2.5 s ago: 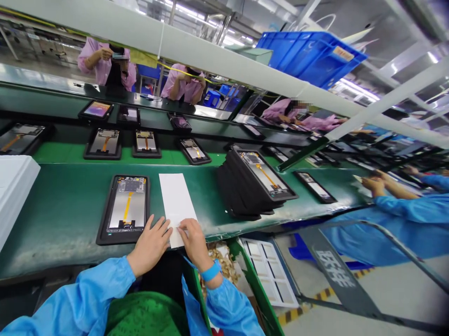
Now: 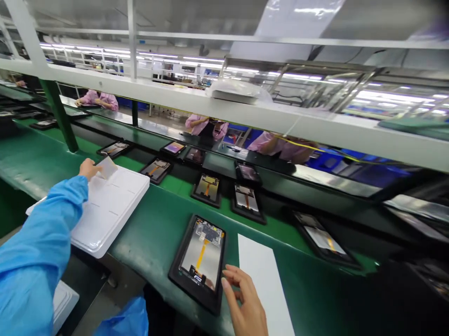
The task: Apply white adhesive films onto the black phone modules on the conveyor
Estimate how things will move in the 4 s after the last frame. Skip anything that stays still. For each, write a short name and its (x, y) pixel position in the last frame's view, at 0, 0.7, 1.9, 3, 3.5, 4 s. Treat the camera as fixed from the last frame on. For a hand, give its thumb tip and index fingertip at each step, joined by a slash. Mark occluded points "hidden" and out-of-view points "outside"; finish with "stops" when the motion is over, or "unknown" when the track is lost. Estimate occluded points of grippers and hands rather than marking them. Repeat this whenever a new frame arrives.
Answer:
flat silver-white battery: hidden (204, 287) outside outside (174, 267) (203, 258)
tan adhesive backing strips: hidden (216, 289) outside hidden hidden hidden
right hand: (226, 280)/(224, 275) (228, 323)/(217, 310) outside outside/(215, 315) (210, 248)/(206, 245) (219, 245)/(217, 239)

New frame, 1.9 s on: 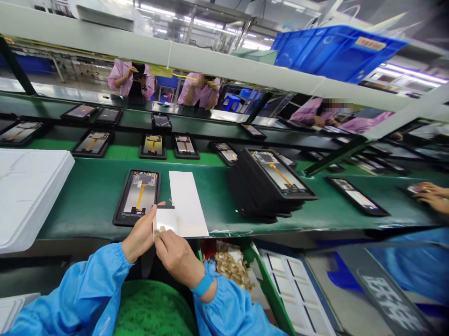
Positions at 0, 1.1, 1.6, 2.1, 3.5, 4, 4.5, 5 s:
black phone module: (139, 197) (139, 197) (139, 197) (139, 197) (139, 195) (140, 197) (155, 151) (164, 144)
black phone module: (153, 145) (153, 145) (153, 145) (153, 145) (153, 145) (153, 145) (153, 145) (187, 143)
flat silver-white battery: (166, 222) (143, 233) (112, 211) (140, 195) (140, 197) (142, 199) (155, 154) (163, 148)
left hand: (159, 206)/(165, 202) (131, 220)/(136, 214) (108, 199)/(111, 195) (138, 184)/(135, 182) (137, 187)/(135, 184) (134, 190)/(127, 183) (148, 147)/(142, 142) (160, 146)/(158, 140)
right hand: (159, 241)/(155, 243) (156, 230)/(150, 220) (145, 185)/(143, 185) (151, 179)/(150, 177) (149, 202)/(146, 198) (149, 204)/(153, 191) (221, 159)/(224, 151) (189, 149)/(195, 149)

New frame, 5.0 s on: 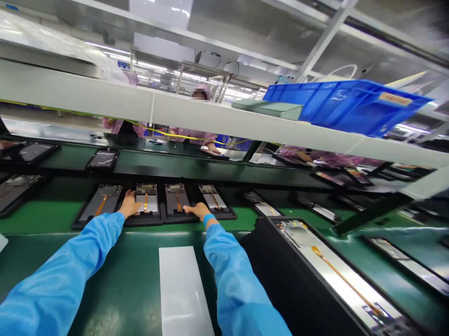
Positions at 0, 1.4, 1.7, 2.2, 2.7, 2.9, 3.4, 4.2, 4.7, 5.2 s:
black phone module: (146, 202) (149, 224) stops
black phone module: (177, 201) outside outside outside outside outside outside outside stops
flat silver-white battery: (146, 203) (149, 227) stops
small clear adhesive film: hidden outside outside outside (102, 332) (93, 316) (89, 311) hidden hidden hidden
left hand: (142, 203)/(140, 194) outside outside outside outside outside outside/(95, 326) outside unknown
right hand: (180, 208)/(188, 207) outside outside outside (104, 333)/(112, 317) (95, 318)/(99, 307) (101, 309)/(99, 304) outside unknown

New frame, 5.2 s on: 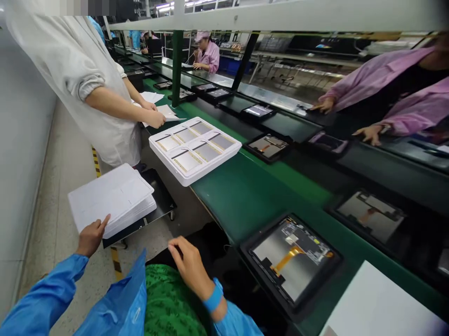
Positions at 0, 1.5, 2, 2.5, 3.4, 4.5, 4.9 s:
flat silver-white battery: (222, 142) (222, 142) (223, 142) (251, 187) (285, 298) outside outside
white plastic tray: (110, 197) (136, 187) stops
tan adhesive backing strips: hidden hidden hidden (286, 185) (341, 333) outside outside
left hand: (101, 228)/(108, 217) (139, 182)/(135, 169) (232, 146)/(220, 141) (278, 181)/(263, 176) (327, 304)/(322, 295) outside outside
right hand: (172, 245)/(169, 248) (176, 223)/(173, 217) unknown

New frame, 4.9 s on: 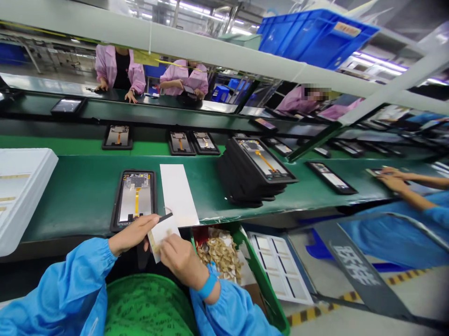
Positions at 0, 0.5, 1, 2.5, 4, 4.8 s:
flat silver-white battery: (164, 236) (181, 247) (149, 227) (135, 198) stops
tan adhesive backing strips: (162, 243) (239, 249) hidden hidden hidden hidden
left hand: (161, 219)/(165, 227) (176, 230)/(174, 237) (141, 225)/(139, 219) (133, 196)/(130, 186) (130, 197)/(130, 185) (127, 197)/(121, 187)
right hand: (162, 248)/(163, 255) (233, 248)/(232, 250) (163, 235)/(161, 216) (155, 191)/(153, 188) (147, 204)/(142, 199) (148, 205)/(151, 189)

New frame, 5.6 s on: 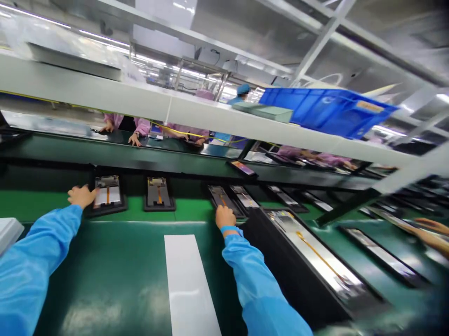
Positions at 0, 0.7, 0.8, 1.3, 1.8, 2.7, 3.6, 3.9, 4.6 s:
black phone module: (107, 193) (109, 204) stops
black phone module: (223, 200) (189, 225) (173, 246) outside (93, 335) (93, 335) (95, 327) (99, 325) outside
flat silver-white battery: (107, 196) (109, 208) stops
small clear adhesive film: hidden hidden hidden hidden outside (106, 293) (99, 283) (108, 279) hidden
right hand: (220, 213)/(221, 211) (189, 247)/(191, 242) (205, 279)/(205, 269) outside outside (113, 288)/(119, 276) (112, 273)/(116, 266) (114, 264)/(117, 263) outside

